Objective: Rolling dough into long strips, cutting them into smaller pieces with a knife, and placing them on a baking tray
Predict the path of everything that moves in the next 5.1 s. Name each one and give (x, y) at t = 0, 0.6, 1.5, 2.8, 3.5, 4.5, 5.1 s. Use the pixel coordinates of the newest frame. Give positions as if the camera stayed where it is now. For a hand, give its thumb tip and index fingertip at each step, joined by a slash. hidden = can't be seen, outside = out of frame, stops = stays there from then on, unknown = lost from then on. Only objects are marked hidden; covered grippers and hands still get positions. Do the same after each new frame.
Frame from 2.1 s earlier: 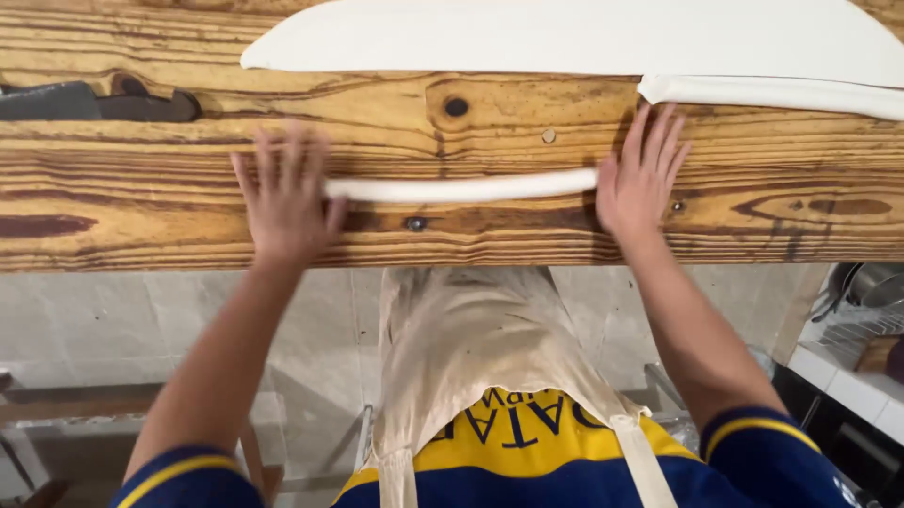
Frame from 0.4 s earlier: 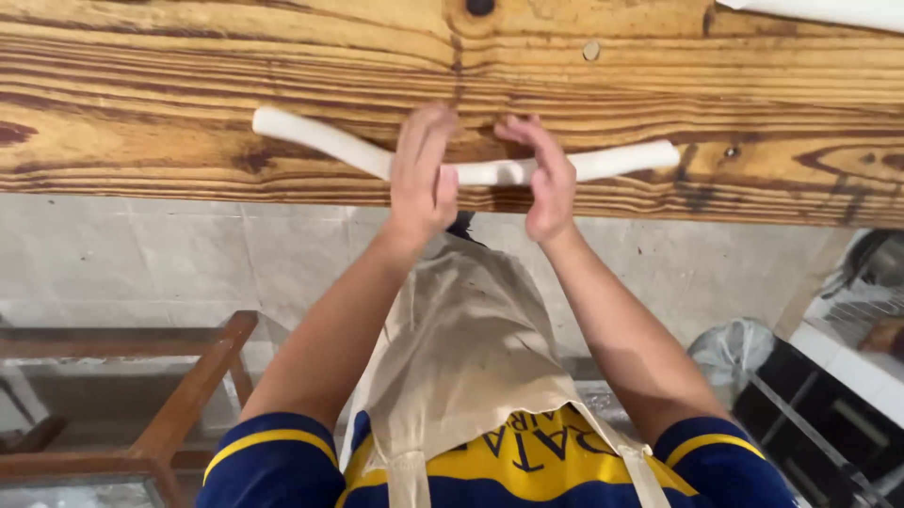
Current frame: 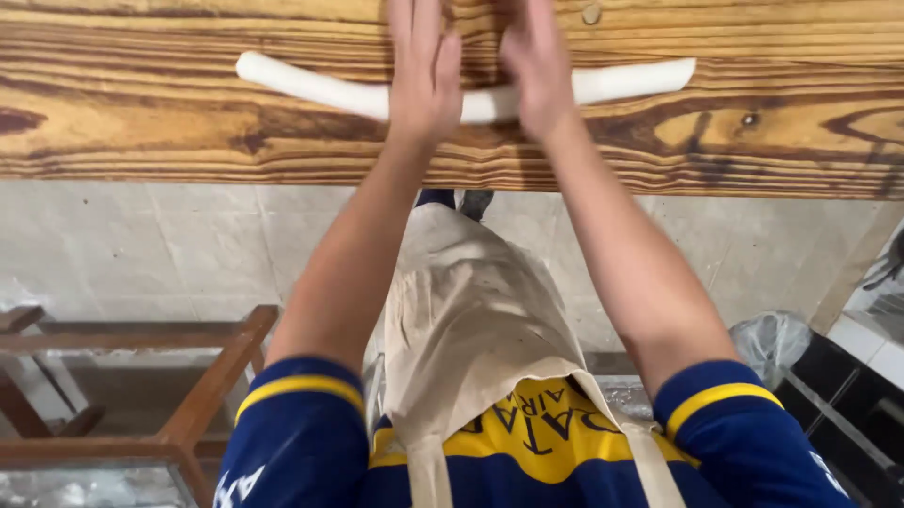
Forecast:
white dough roll: (477, 106) (482, 131) (482, 111) (468, 107) (466, 20) (481, 49) (495, 54)
left hand: (444, 38)/outside (429, 16)/outside (446, 71)/(455, 16) (442, 72)/outside (417, 22)/outside outside (486, 91)/(509, 9)

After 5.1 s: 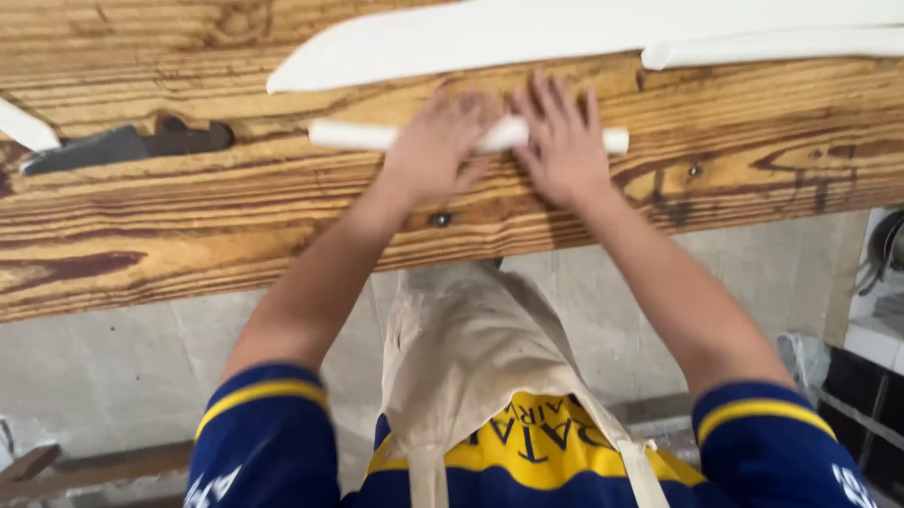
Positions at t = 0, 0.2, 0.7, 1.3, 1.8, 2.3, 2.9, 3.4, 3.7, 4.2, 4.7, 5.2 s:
white dough roll: (492, 135) (483, 180) (486, 187) outside outside outside outside outside outside outside hidden hidden
white dough roll: (777, 48) (777, 48) (777, 48) (777, 48) (777, 48) (777, 48) (777, 48) (777, 48) (806, 30) (717, 128) (551, 129) (554, 141)
left hand: (490, 164)/(498, 104) (431, 212)/(443, 167) (432, 264)/(429, 221) outside outside outside outside (669, 98)/(681, 51) (709, 83)/(731, 21) (639, 123)/(613, 124) (431, 107)/(390, 64) (555, 214)/(530, 157)
right hand: (516, 136)/(517, 85) (562, 188)/(567, 152) (571, 109)/(538, 109) outside outside outside outside (702, 117)/(722, 67) (821, 58)/(860, 7) (774, 120)/(759, 121) (629, 90)/(653, 29) (584, 196)/(590, 145)

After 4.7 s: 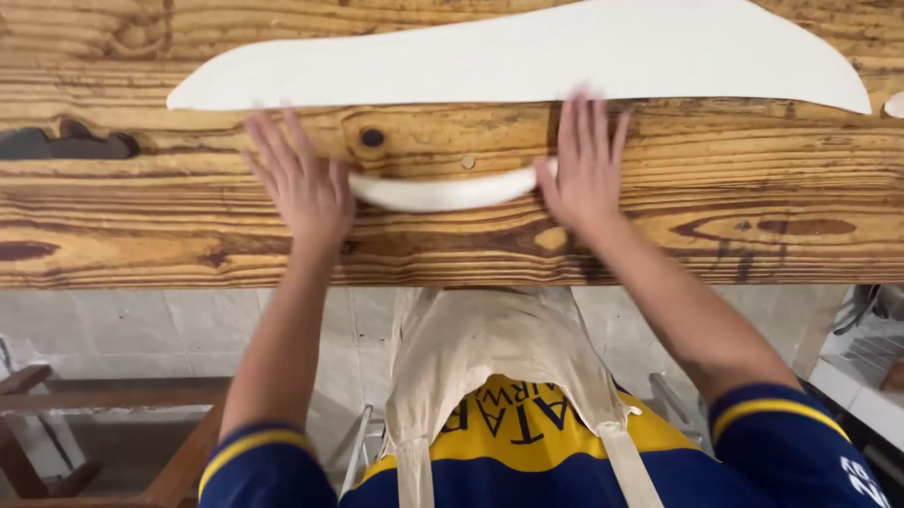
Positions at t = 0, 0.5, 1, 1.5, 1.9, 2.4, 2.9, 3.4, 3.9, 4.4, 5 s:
white dough roll: (445, 195) (450, 205) (437, 205) (434, 221) (435, 227) (414, 147) (433, 250) (445, 235) (444, 253) (449, 222) (447, 209)
left hand: (334, 158)/(289, 116) (453, 271)/(434, 213) (440, 246)/(415, 187) (370, 246)/(340, 194) (328, 232)/(285, 183) (220, 88)/(154, 59) (372, 204)/(408, 197) (425, 210)/(434, 164) (422, 231)/(417, 183) (419, 187)/(416, 135) (420, 169)/(399, 116)
right hand: (533, 161)/(566, 101) (485, 257)/(495, 208) (496, 232)/(504, 182) (547, 235)/(557, 191) (581, 226)/(600, 173) (627, 83)/(683, 39) (520, 216)/(492, 184) (472, 224)/(459, 175) (482, 234)/(462, 186) (475, 166)/(460, 126) (472, 161)/(460, 127)

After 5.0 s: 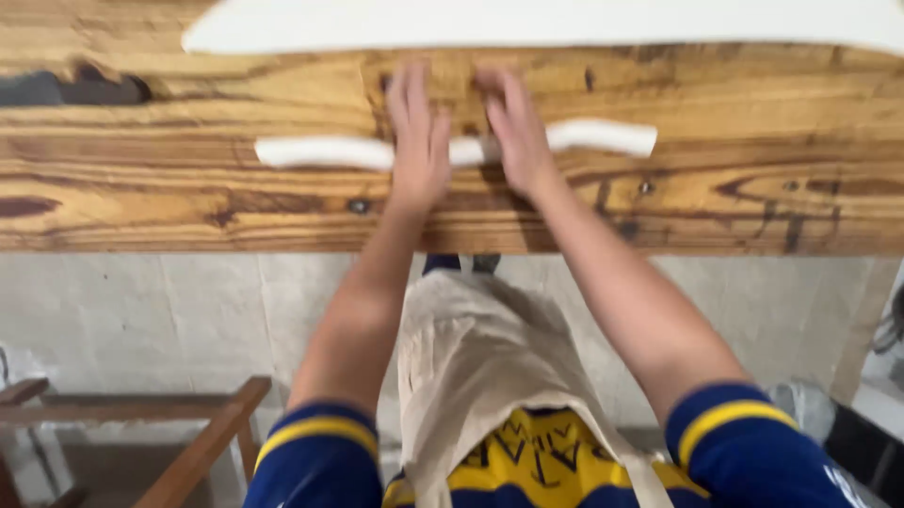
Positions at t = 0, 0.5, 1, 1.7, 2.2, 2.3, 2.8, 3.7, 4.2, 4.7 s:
white dough roll: (468, 151) (466, 149) (471, 136) (486, 160) (479, 123) (478, 140) (478, 179) (483, 169) (489, 193) outside
left hand: (439, 117)/(419, 62) (428, 121)/(419, 68) (397, 165)/(364, 121) (401, 206)/(376, 144) (409, 157)/(414, 97) (421, 212)/(431, 155) (440, 213)/(473, 169) (402, 194)/(401, 167) (409, 202)/(421, 199) outside
right hand: (495, 105)/(482, 74) (475, 111)/(477, 61) (528, 140)/(550, 89) (551, 216)/(556, 163) (530, 146)/(521, 93) (523, 203)/(515, 153) (517, 216)/(499, 174) (580, 180)/(588, 150) (522, 75)/(499, 95) unknown

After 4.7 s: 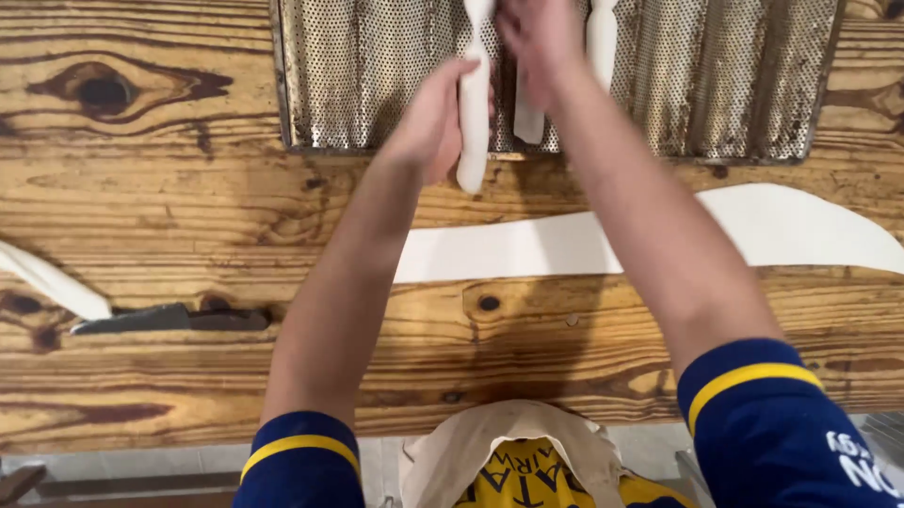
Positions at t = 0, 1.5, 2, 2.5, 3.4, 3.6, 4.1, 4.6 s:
white dough roll: (476, 63) (465, 55) (451, 108) stops
long flat dough sheet: (572, 244) (572, 244) (572, 244) (572, 244) (600, 245) (615, 244) (645, 240) (635, 229)

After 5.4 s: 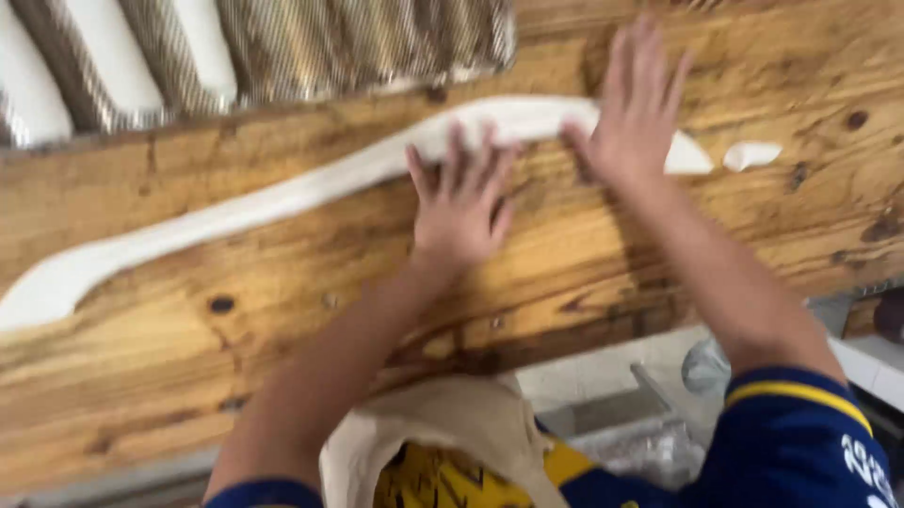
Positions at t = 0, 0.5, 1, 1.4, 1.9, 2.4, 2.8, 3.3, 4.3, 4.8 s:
long flat dough sheet: (395, 155) (410, 147) (368, 189) (262, 236) (262, 236) (262, 236) (240, 265) (254, 265) (406, 188) (416, 176)
dark-handled knife: outside outside outside outside (29, 421) (246, 390) (160, 296) (234, 349) (551, 167) (508, 154)
left hand: (515, 203)/(525, 145) (564, 194)/(564, 130) (457, 216)/(448, 169) outside (58, 439)/(24, 435) (174, 309)/(117, 266) (137, 287)/(91, 246) (224, 297)/(170, 254) (274, 272)/(250, 233) (298, 232)/(224, 215)
right hand: (553, 130)/(604, 49) (628, 130)/(646, 65) unknown

